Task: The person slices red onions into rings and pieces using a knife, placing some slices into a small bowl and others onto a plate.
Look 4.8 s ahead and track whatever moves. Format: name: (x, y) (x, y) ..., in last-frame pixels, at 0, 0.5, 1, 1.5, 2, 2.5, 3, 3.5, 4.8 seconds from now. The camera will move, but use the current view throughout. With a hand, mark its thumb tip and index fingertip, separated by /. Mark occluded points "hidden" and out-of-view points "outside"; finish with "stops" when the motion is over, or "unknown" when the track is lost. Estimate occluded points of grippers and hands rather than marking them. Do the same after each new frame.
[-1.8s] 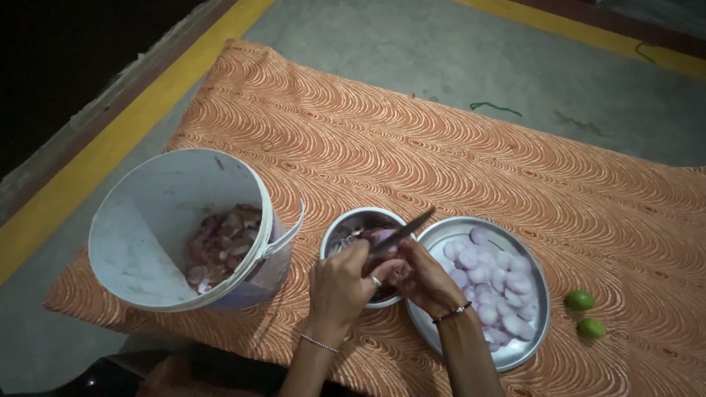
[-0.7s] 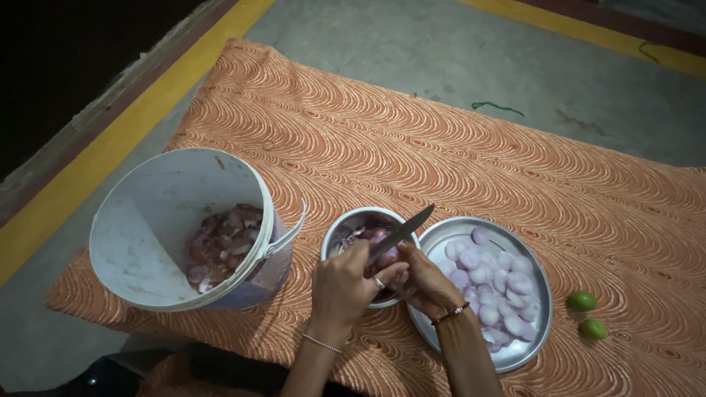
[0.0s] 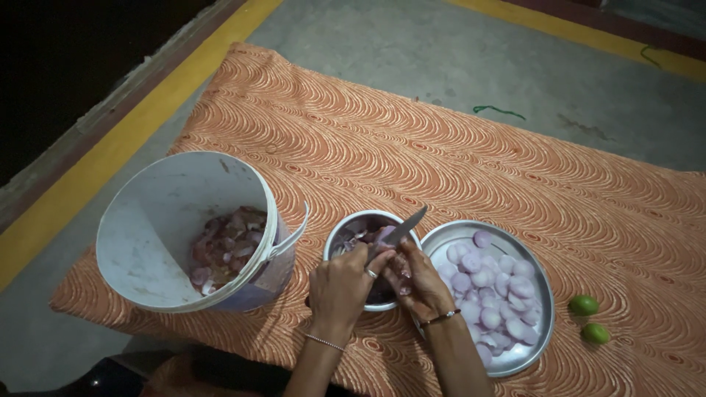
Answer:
black-handled kitchen knife: (378, 251) (365, 234) (378, 245) (382, 250) (378, 250) (386, 255) (358, 231) (383, 249) (390, 259)
small red onion: (388, 238) (408, 232) (395, 242) (388, 255) (384, 241) (390, 237) (408, 234) (391, 254) (402, 233)
left hand: (392, 257)/(363, 270) (365, 249)/(351, 251) (404, 268)/(371, 259) (406, 273)/(378, 243) (396, 263)/(365, 265) (398, 263)/(372, 271) (360, 248)/(343, 244) (405, 277)/(376, 268) (405, 268)/(382, 280)
right hand: (406, 240)/(391, 238) (425, 226)/(400, 223) (410, 232)/(379, 240) (400, 238)/(380, 235) (396, 244)/(387, 244) (408, 232)/(386, 235) (427, 225)/(404, 226) (403, 239)/(385, 235) (423, 227)/(395, 231)

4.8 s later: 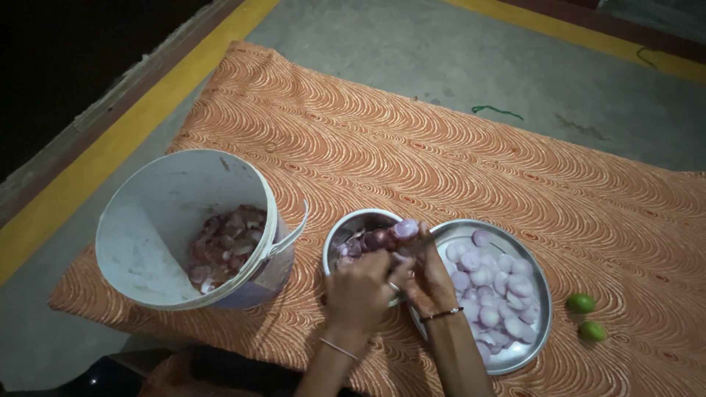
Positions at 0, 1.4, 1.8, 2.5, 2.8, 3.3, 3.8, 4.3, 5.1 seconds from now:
black-handled kitchen knife: (393, 257) (386, 250) (396, 263) (372, 236) (388, 250) (390, 251) (392, 254) (386, 265) (383, 244)
small red onion: (405, 230) (396, 241) (397, 235) (399, 242) (392, 261) (395, 242) (399, 238) (398, 228) (389, 249)
left hand: (407, 265)/(385, 277) (399, 261)/(371, 269) (408, 274)/(375, 285) (392, 258)/(365, 260) (410, 280)/(375, 269) (404, 265)/(376, 267) (404, 262)/(376, 271) (411, 272)/(380, 274) (403, 271)/(374, 252)
right hand: (426, 225)/(397, 229) (411, 237)/(388, 239) (416, 232)/(400, 238) (416, 224)/(384, 232) (400, 233)/(379, 241) (410, 230)/(385, 237) (420, 229)/(391, 233) (417, 238)/(396, 235) (404, 236)/(385, 231)

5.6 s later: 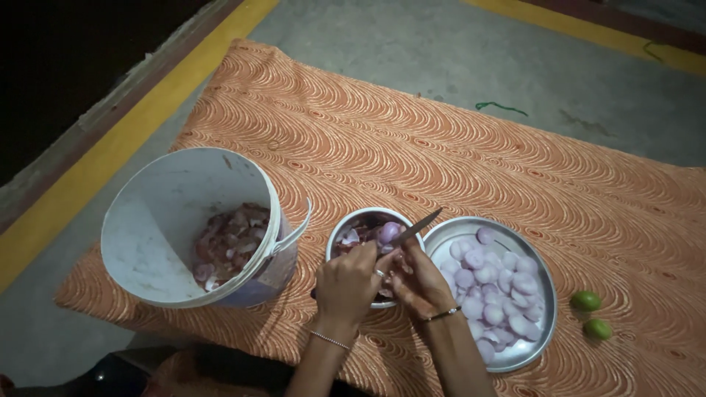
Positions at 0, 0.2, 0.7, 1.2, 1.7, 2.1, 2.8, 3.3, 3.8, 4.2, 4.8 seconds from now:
black-handled kitchen knife: (386, 248) (395, 264) (377, 238) (387, 248) (388, 252) (421, 270) (388, 247) (385, 247) (403, 258) (381, 238) (390, 252)
small red onion: (390, 234) (396, 229) (398, 237) (390, 254) (394, 237) (410, 230) (395, 254) (394, 249) (403, 225) (402, 240) (393, 243)
left hand: (396, 253)/(372, 260) (413, 273)/(386, 275) (394, 263)/(365, 260) (405, 270)/(375, 257) (400, 262)/(374, 269) (433, 280)/(407, 290) (408, 276)/(378, 264) (400, 265)/(376, 259) (409, 266)/(386, 283) (398, 266)/(370, 263) (401, 267)/(374, 266)
right hand: (406, 232)/(384, 241) (414, 229)/(393, 230) (415, 224)/(384, 230) (402, 235)/(386, 236) (412, 229)/(393, 241) (427, 221)/(397, 237) (405, 234)/(384, 238) (409, 238)/(393, 240) (423, 222)/(405, 223) (417, 224)/(390, 225) (406, 237)/(388, 238)

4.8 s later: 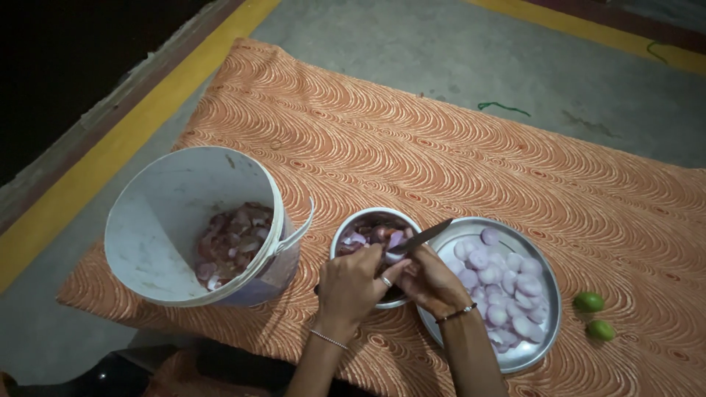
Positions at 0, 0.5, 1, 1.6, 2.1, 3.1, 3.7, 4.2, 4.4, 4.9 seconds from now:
black-handled kitchen knife: (394, 251) (403, 264) (387, 248) (363, 234) (361, 235) (343, 241) (342, 239) (346, 237) (347, 239) (340, 241)
small red onion: (397, 243) (402, 247) (388, 235) (399, 230) (370, 248) (362, 242) (359, 242) (365, 246) (365, 248) (358, 245)
left hand: (405, 267)/(378, 265) (411, 274)/(384, 274) (391, 256)/(377, 252) (367, 254)/(357, 236) (378, 253)/(374, 236) (367, 240)/(363, 235) (367, 240)/(362, 237) (383, 254)/(365, 234) (383, 253)/(367, 233) (337, 230)/(361, 236)
right hand: (410, 237)/(392, 237) (416, 237)/(396, 234) (400, 244)/(392, 230) (400, 240)/(403, 213) (373, 262)/(374, 229) (380, 247)/(378, 236) (376, 255)/(374, 243) (383, 253)/(381, 243) (381, 258)/(382, 248) (404, 247)/(395, 235)

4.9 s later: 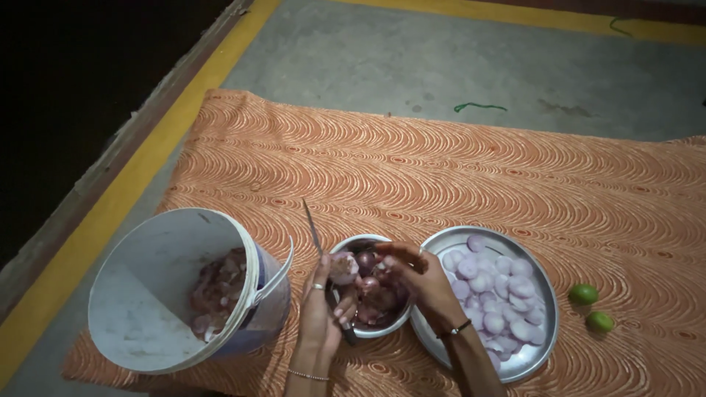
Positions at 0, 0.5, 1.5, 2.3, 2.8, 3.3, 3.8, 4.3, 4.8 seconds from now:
black-handled kitchen knife: (325, 267) (340, 267) (317, 258) (313, 254) (315, 258) (327, 259) (315, 259) stops
small red onion: (343, 268) (355, 274) (336, 262) (335, 254) (335, 256) (351, 253) (340, 253) stops
left hand: (320, 257)/(345, 258) (349, 262)/(358, 273) (325, 256)/(337, 256) (327, 250)/(331, 244) (344, 266)/(330, 245) (353, 255)/(349, 247) (340, 255)/(333, 246) stops
right hand: (390, 262)/(381, 250) (372, 293)/(371, 267) (401, 251)/(401, 241) (359, 279)/(357, 246) (356, 281)/(357, 239) (376, 274)/(367, 254) (384, 266)/(383, 231) (373, 273)/(377, 235) (385, 266)/(372, 235)

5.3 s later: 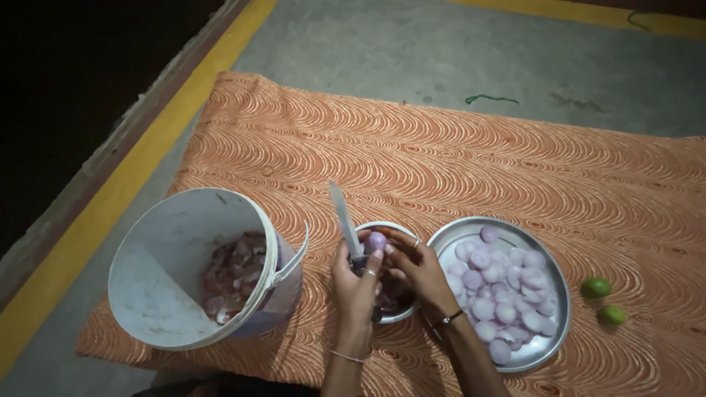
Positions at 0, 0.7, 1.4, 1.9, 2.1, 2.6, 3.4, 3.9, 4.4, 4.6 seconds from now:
black-handled kitchen knife: (353, 245) (357, 244) (361, 246) (414, 259) (451, 267) (464, 256) (336, 242) (462, 264) (476, 267) (472, 267)
small red onion: (376, 243) (381, 243) (388, 244) (440, 252) (471, 266) (502, 280) (460, 279) (484, 281) stops
left hand: (379, 246)/(370, 239) (381, 254)/(370, 237) (387, 255)/(377, 240) (439, 269)/(417, 263) (476, 285)/(448, 287) (460, 260)/(460, 282) (354, 249)/(336, 242) (482, 279)/(457, 283) (511, 301)/(469, 286) (510, 301)/(465, 289)
right hand: (389, 249)/(381, 233) (388, 250)/(381, 231) (395, 248)/(391, 230) (451, 258)/(437, 237) (490, 271)/(471, 249) (516, 283)/(495, 263) (474, 285)/(455, 259) (501, 282)/(475, 264) (505, 282)/(485, 263) (503, 285)/(482, 265)

